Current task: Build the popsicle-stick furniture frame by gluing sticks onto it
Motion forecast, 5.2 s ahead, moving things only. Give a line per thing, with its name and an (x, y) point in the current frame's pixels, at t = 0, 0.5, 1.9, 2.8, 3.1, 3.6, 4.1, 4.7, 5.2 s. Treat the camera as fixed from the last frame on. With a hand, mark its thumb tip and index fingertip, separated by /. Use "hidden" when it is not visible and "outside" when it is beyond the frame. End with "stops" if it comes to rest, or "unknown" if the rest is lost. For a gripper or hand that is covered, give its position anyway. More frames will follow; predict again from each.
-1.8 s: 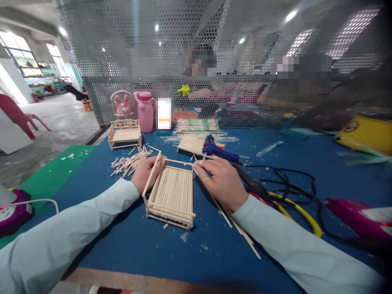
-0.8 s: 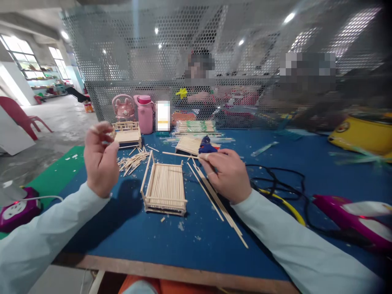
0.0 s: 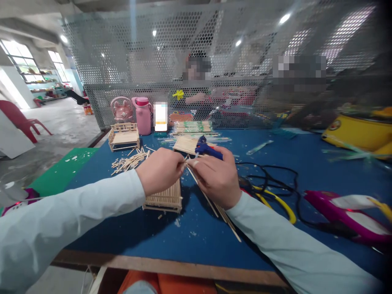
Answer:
thin wooden stick: (186, 161) (201, 240) (191, 168) (186, 172) (186, 174) (187, 175) (190, 180) (199, 173) (186, 169)
dark blue-handled cutting pliers: hidden (222, 191) (273, 146) (220, 181) (219, 181) (220, 183) (222, 182) (220, 182) (241, 172)
left hand: (183, 163)/(178, 174) (204, 248)/(195, 271) (196, 167)/(200, 181) (193, 168)/(192, 190) (195, 170)/(195, 192) (196, 171)/(196, 195) (205, 177)/(202, 190) (206, 166)/(197, 192) (191, 169)/(199, 190)
right hand: (189, 165)/(184, 167) (227, 196)/(238, 203) (253, 181)/(239, 142) (238, 202)/(209, 169) (240, 204)/(209, 170) (243, 206)/(210, 171) (242, 204)/(210, 171) (234, 197)/(210, 168) (242, 192)/(219, 179)

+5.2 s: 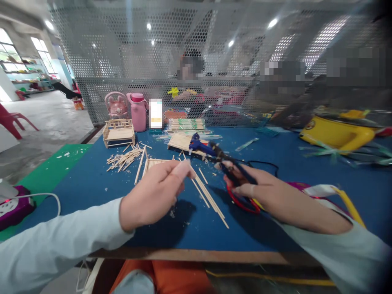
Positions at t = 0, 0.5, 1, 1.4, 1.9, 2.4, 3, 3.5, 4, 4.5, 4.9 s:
thin wooden stick: (182, 163) (172, 160) (166, 148) (160, 153) stops
dark blue-handled cutting pliers: (232, 166) (204, 174) stops
left hand: (187, 162)/(194, 182) (168, 160)/(174, 141) (129, 130)/(130, 129) (154, 157)/(154, 154) (154, 156)/(153, 156) (153, 154)/(153, 158) (153, 153)/(153, 158) (154, 161)/(152, 159) (153, 158)/(151, 153) (154, 154)/(153, 156) (154, 154)/(152, 157)
right hand: (232, 184)/(212, 172) (202, 173)/(196, 155) (178, 148)/(178, 154) (173, 154)/(170, 157) (170, 155)/(169, 160) (173, 157)/(172, 157) (175, 154)/(170, 155) stops

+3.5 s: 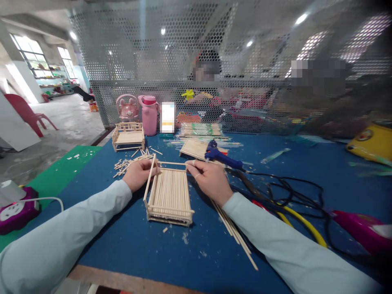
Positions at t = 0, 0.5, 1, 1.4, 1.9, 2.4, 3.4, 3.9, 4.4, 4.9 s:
thin wooden stick: (172, 163) (171, 163) (173, 163) (173, 163) (174, 164) (174, 163) (203, 164) (208, 246) (201, 231) (210, 233)
red and yellow-handled scissors: (265, 201) (265, 201) (265, 201) (265, 201) (265, 201) (265, 201) (265, 201) (272, 213) (311, 237) (278, 283)
left hand: (164, 171)/(162, 168) (163, 168)/(161, 161) (165, 163)/(163, 165) (164, 163)/(162, 166) (165, 164)/(163, 167) (166, 164)/(165, 166) (182, 168)/(194, 153) (213, 253)/(219, 244) (205, 233)/(213, 232) (217, 236)/(226, 260)
right hand: (188, 165)/(182, 165) (187, 165)/(181, 165) (189, 167)/(182, 163) (188, 167)/(182, 163) (188, 167)/(182, 163) (187, 167)/(182, 163) (233, 168)/(216, 164) (280, 221)/(284, 221) (330, 240)/(308, 221) (263, 293)/(237, 259)

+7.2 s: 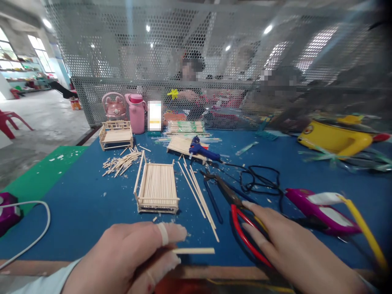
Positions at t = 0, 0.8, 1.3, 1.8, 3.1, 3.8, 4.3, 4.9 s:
thin wooden stick: (187, 251) (179, 152) (172, 142) (159, 158) stops
red and yellow-handled scissors: (236, 205) (232, 223) stops
left hand: (174, 258)/(187, 239) (173, 153)/(179, 137) (156, 124)/(155, 116) (149, 164)/(152, 158) (152, 158)/(151, 162) stops
right hand: (244, 220)/(236, 207) (201, 164)/(183, 155) (187, 143)/(186, 148) (173, 158)/(173, 162) stops

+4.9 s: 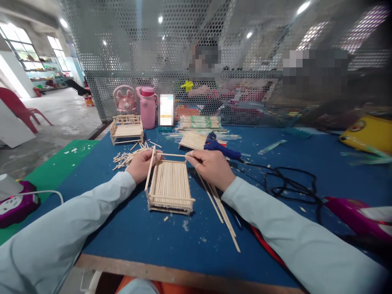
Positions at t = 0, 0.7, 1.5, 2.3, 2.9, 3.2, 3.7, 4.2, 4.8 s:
thin wooden stick: (173, 155) (173, 155) (173, 156) (173, 155) (173, 154) (193, 134) (197, 127) hidden hidden
left hand: (164, 155)/(164, 158) (163, 159)/(163, 156) (165, 159)/(164, 153) (166, 156)/(165, 157) (163, 162)/(155, 166) (140, 139)/(137, 134) (151, 133)/(154, 137) unknown
right hand: (187, 157)/(185, 162) (187, 157)/(185, 161) (188, 157)/(185, 160) (187, 158)/(184, 160) (189, 156)/(187, 160) (203, 145)/(201, 151) (213, 138)/(205, 127) (224, 153)/(219, 144) (219, 211)/(223, 208)

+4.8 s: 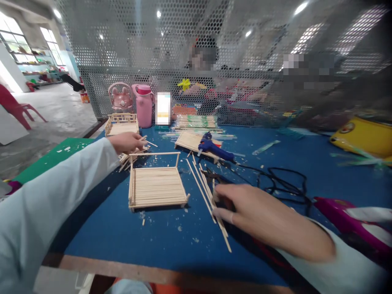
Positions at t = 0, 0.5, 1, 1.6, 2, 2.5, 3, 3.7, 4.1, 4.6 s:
unfinished wooden stick furniture frame: (157, 185) (156, 182) (159, 172) stops
blue hot glue gun: (211, 147) (211, 147) (211, 146) (230, 132) (247, 143) (229, 167) (229, 166) (229, 166) (227, 167) (220, 155)
left hand: (150, 143)/(146, 147) (141, 208)/(152, 200) (165, 195)/(167, 193) (164, 191)/(171, 187) (161, 188)/(169, 185) stops
right hand: (213, 211)/(216, 209) (212, 228)/(197, 210) (214, 157)/(214, 145) (227, 134)/(224, 139) (243, 147)/(237, 155) (232, 170)/(231, 187) (230, 170)/(230, 185) (229, 170)/(229, 183) (230, 170)/(230, 184) (217, 162)/(215, 170)

